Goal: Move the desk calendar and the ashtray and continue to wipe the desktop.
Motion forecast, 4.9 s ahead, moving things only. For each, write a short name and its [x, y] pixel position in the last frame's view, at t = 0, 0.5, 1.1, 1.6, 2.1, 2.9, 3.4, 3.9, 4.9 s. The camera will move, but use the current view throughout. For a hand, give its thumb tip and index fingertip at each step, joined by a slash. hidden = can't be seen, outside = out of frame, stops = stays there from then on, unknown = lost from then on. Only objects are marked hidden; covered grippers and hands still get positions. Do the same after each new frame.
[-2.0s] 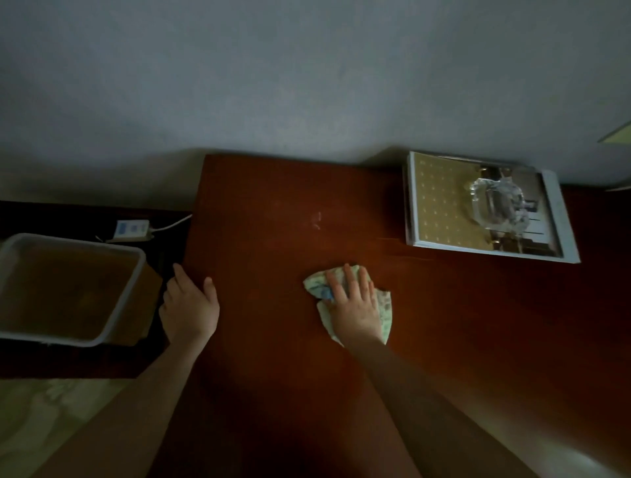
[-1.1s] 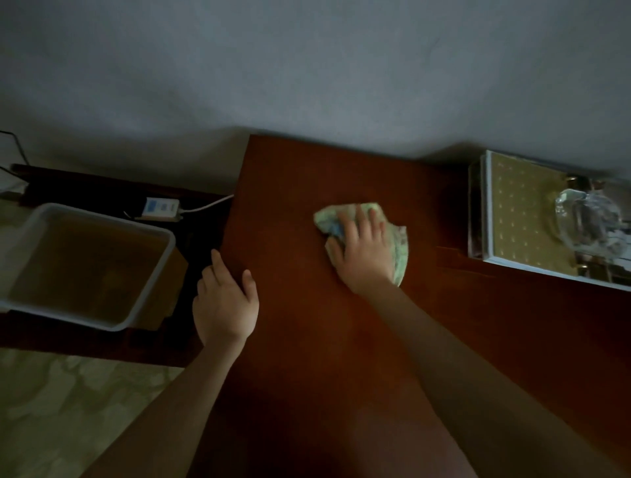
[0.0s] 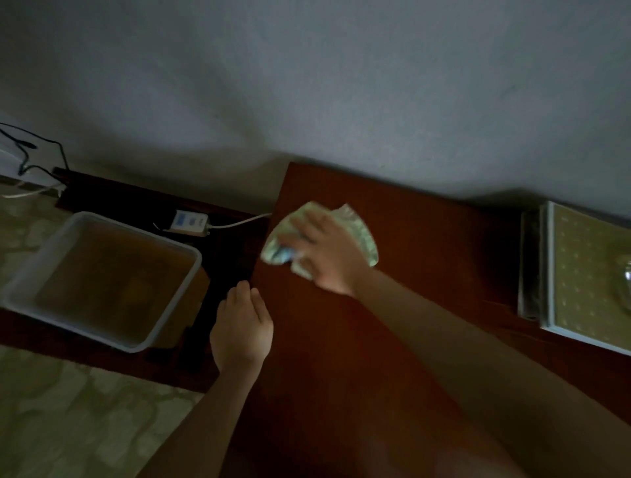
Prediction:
green and blue cleaning cloth: [320, 241] [306, 207] [353, 263] [398, 287] [408, 215] [438, 337] [463, 271] [496, 390] [618, 412]
left hand: [252, 288]/[249, 291] [253, 289]/[251, 293] [251, 290]/[249, 296] [248, 291]/[245, 294] [250, 290]/[246, 292] [248, 289]/[246, 294] [257, 290]/[240, 282] [402, 339]/[376, 307] [400, 353]/[378, 310]
right hand: [298, 260]/[285, 237] [282, 215]/[279, 200] [329, 270]/[326, 246] [375, 292]/[369, 263] [383, 211]/[391, 186] [410, 337]/[413, 307] [439, 265]/[449, 240] [473, 394]/[463, 343] [595, 411]/[583, 364]

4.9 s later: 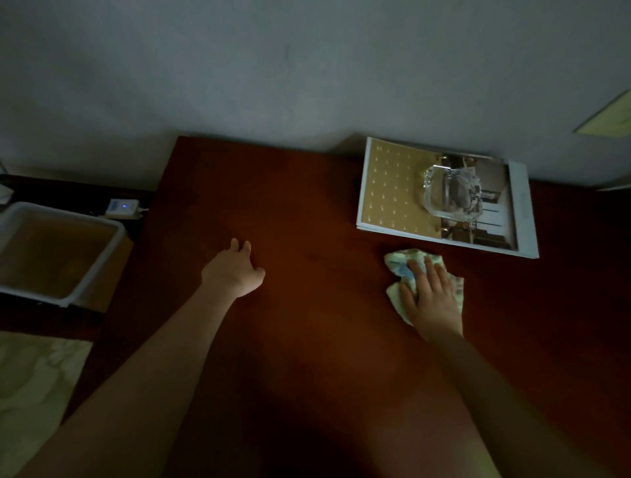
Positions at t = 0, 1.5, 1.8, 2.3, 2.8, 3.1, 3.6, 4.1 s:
green and blue cleaning cloth: [426, 286] [320, 192] [194, 179] [169, 324] [244, 230] [205, 411] [305, 226] [303, 315]
left hand: [261, 266]/[248, 238] [141, 201]/[143, 223] [137, 207]/[158, 220] [127, 227]/[119, 247] [125, 246]/[124, 269] [149, 250]/[135, 238] [186, 246]/[168, 222] [234, 232]/[226, 216]
right hand: [402, 284]/[411, 260] [291, 171]/[312, 163] [162, 173]/[171, 152] [127, 350]/[126, 319] [206, 231]/[215, 208] [171, 457]/[156, 410] [272, 222]/[282, 200] [275, 319]/[283, 293]

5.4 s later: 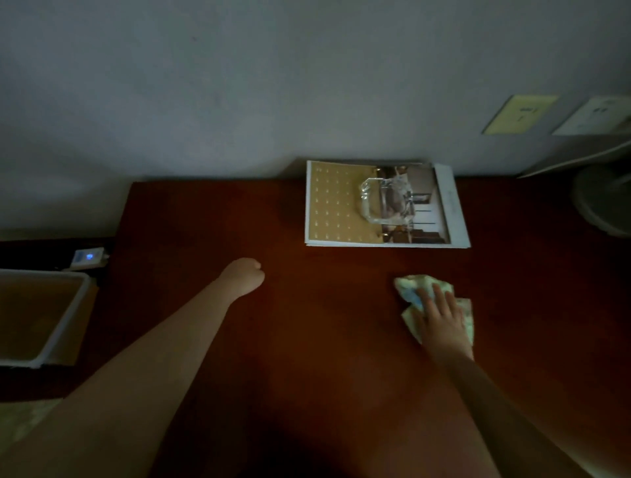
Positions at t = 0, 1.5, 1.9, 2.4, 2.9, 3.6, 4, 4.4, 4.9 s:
green and blue cleaning cloth: [436, 310] [493, 307] [493, 307] [493, 307] [493, 307] [493, 307] [493, 307] [493, 307] [467, 300]
gold and white desk calendar: [385, 205] [269, 221] [187, 225] [186, 219] stops
clear glass ashtray: [386, 200] [266, 214] [183, 219] [184, 212] [191, 210] [190, 208] [206, 213] [271, 198] [262, 202]
left hand: [257, 273]/[261, 266] [194, 213]/[198, 224] [107, 216]/[115, 230] [108, 207]/[112, 221] [109, 205]/[120, 220] [181, 207]/[173, 201] [196, 219]/[190, 220] [257, 212]/[255, 206] [254, 217]/[250, 211]
right hand: [415, 308]/[423, 286] [329, 211]/[327, 217] [251, 215]/[249, 220] [250, 210]/[252, 217] [259, 204]/[267, 213] [285, 234]/[282, 234] [315, 229]/[312, 227] [339, 212]/[333, 213] [436, 288]/[460, 275]

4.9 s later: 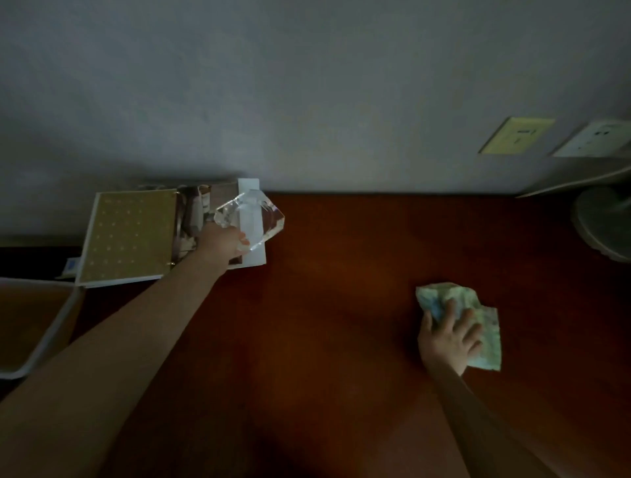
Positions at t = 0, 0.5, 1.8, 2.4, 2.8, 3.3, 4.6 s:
green and blue cleaning cloth: [460, 323] [275, 276] [379, 273] [418, 289] [412, 287] stops
clear glass ashtray: [249, 221] [227, 224] [238, 232] [279, 228] [348, 223] [386, 211] [386, 220]
left hand: [240, 236]/[237, 229] [216, 237]/[212, 235] [235, 248]/[224, 244] [271, 245]/[266, 240] [349, 239]/[342, 226] [371, 226]/[367, 226] [120, 256]/[104, 257]
right hand: [427, 313]/[452, 300] [253, 298]/[246, 276] [361, 283]/[364, 260] [384, 270]/[384, 256] [358, 237]/[353, 227] [401, 212]/[398, 215] [238, 253]/[262, 245]

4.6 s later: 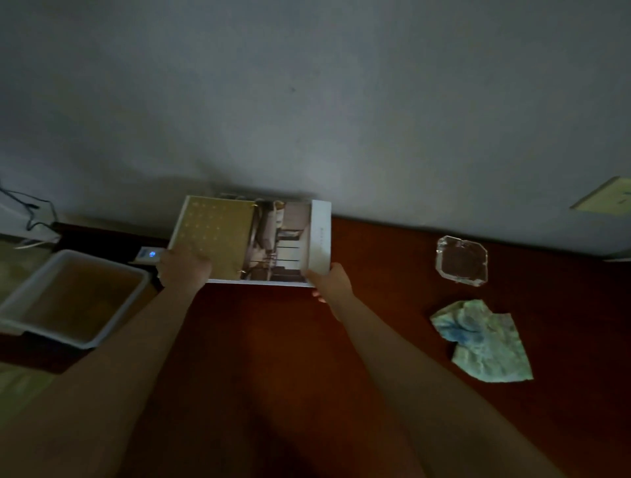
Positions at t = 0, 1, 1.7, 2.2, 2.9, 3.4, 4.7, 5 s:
gold and white desk calendar: [251, 241] [277, 235] [299, 263] [352, 257] [394, 288] [397, 238] [372, 209] [369, 204]
left hand: [200, 256]/[185, 255] [192, 230]/[196, 224] [226, 279]/[226, 278] [280, 242]/[280, 222] [340, 300]/[354, 255] [352, 254]/[354, 229] [334, 271]/[335, 268] [372, 293]/[376, 286]
right hand: [304, 272]/[325, 266] [373, 252]/[370, 251] [383, 267]/[397, 242] [440, 208]/[450, 175] [521, 201]/[495, 203] [500, 152]/[466, 169] [468, 274]/[463, 273] [447, 281]/[455, 265]

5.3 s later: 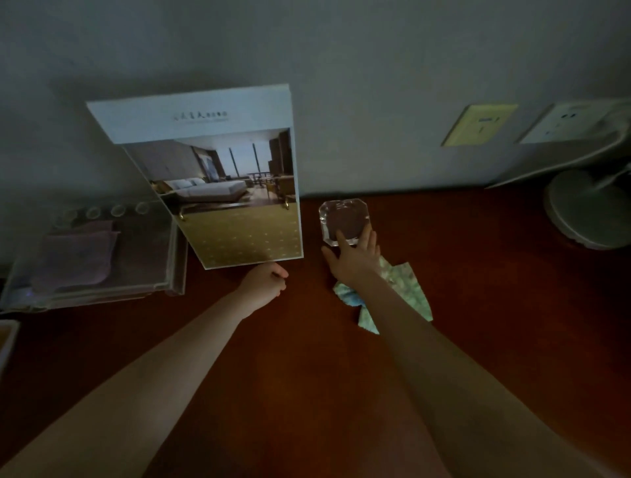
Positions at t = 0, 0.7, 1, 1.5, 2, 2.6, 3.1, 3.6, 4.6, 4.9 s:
green and blue cleaning cloth: [386, 296] [338, 365] [259, 445] outside outside [455, 293] [412, 232] [407, 216] [546, 302] [540, 244]
clear glass ashtray: [345, 222] [330, 225] stops
left hand: [280, 280]/[288, 274] [211, 338]/[220, 327] [192, 397]/[189, 357] [172, 440]/[188, 388] [287, 381]/[283, 339] [345, 338]/[308, 272] [340, 336]/[308, 262] [339, 335]/[308, 261] [444, 303]/[427, 249] [442, 303]/[426, 246]
right hand: [325, 246]/[338, 229] [301, 368]/[317, 324] [234, 454]/[241, 401] outside/[425, 472] [411, 474]/[432, 419] [413, 301]/[416, 269] [374, 246]/[371, 221] [373, 228]/[369, 206] [497, 307]/[493, 279] [494, 247]/[500, 224]

